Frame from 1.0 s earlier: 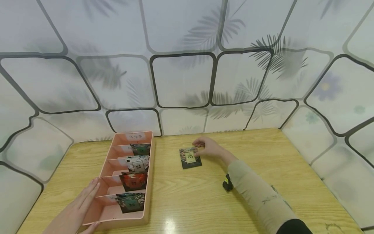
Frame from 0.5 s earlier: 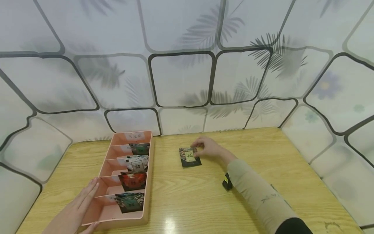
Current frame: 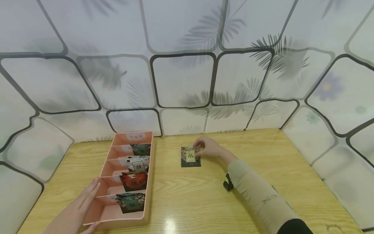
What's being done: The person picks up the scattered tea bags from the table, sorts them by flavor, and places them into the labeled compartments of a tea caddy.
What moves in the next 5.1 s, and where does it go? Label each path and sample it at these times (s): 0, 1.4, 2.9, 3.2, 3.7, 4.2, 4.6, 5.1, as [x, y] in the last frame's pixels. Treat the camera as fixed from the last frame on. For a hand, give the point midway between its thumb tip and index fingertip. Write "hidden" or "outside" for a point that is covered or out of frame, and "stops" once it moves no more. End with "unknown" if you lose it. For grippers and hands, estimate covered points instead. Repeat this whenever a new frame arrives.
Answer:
dark tea bag with yellow-green label: [191, 157] [183, 142] [149, 128] [141, 127] [140, 135] [141, 139] stops
right hand: [193, 151] [187, 136] [152, 120] [146, 121] [146, 130] [146, 135] stops

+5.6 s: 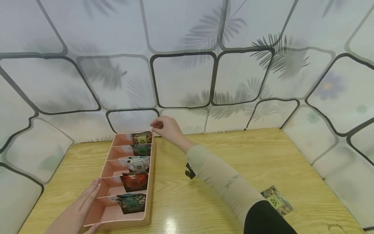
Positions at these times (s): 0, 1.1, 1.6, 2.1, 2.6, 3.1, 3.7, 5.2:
right hand: [151, 128] [187, 130] [220, 138] [254, 151] [278, 167] [282, 178] [282, 185] [274, 192]

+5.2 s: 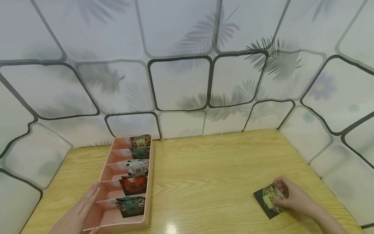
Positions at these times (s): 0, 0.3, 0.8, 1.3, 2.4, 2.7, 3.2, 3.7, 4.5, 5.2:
dark tea bag with yellow-green label: [270, 200] [268, 199] [264, 190] [254, 178] [220, 155] [210, 150] [193, 143] [175, 135] [150, 129] [140, 135]
right hand: [272, 192] [270, 187] [263, 177] [250, 167] [218, 146] [208, 141] [191, 135] [173, 127] [149, 121] [141, 129]

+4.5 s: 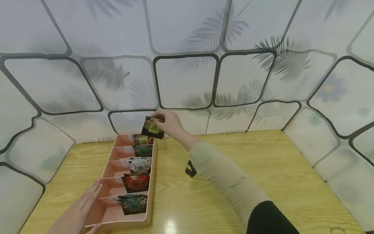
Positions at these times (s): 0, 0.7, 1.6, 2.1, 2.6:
dark tea bag with yellow-green label: [153, 127] [144, 133] [140, 137] stops
right hand: [152, 119] [144, 126] [144, 137] [145, 136] [146, 134]

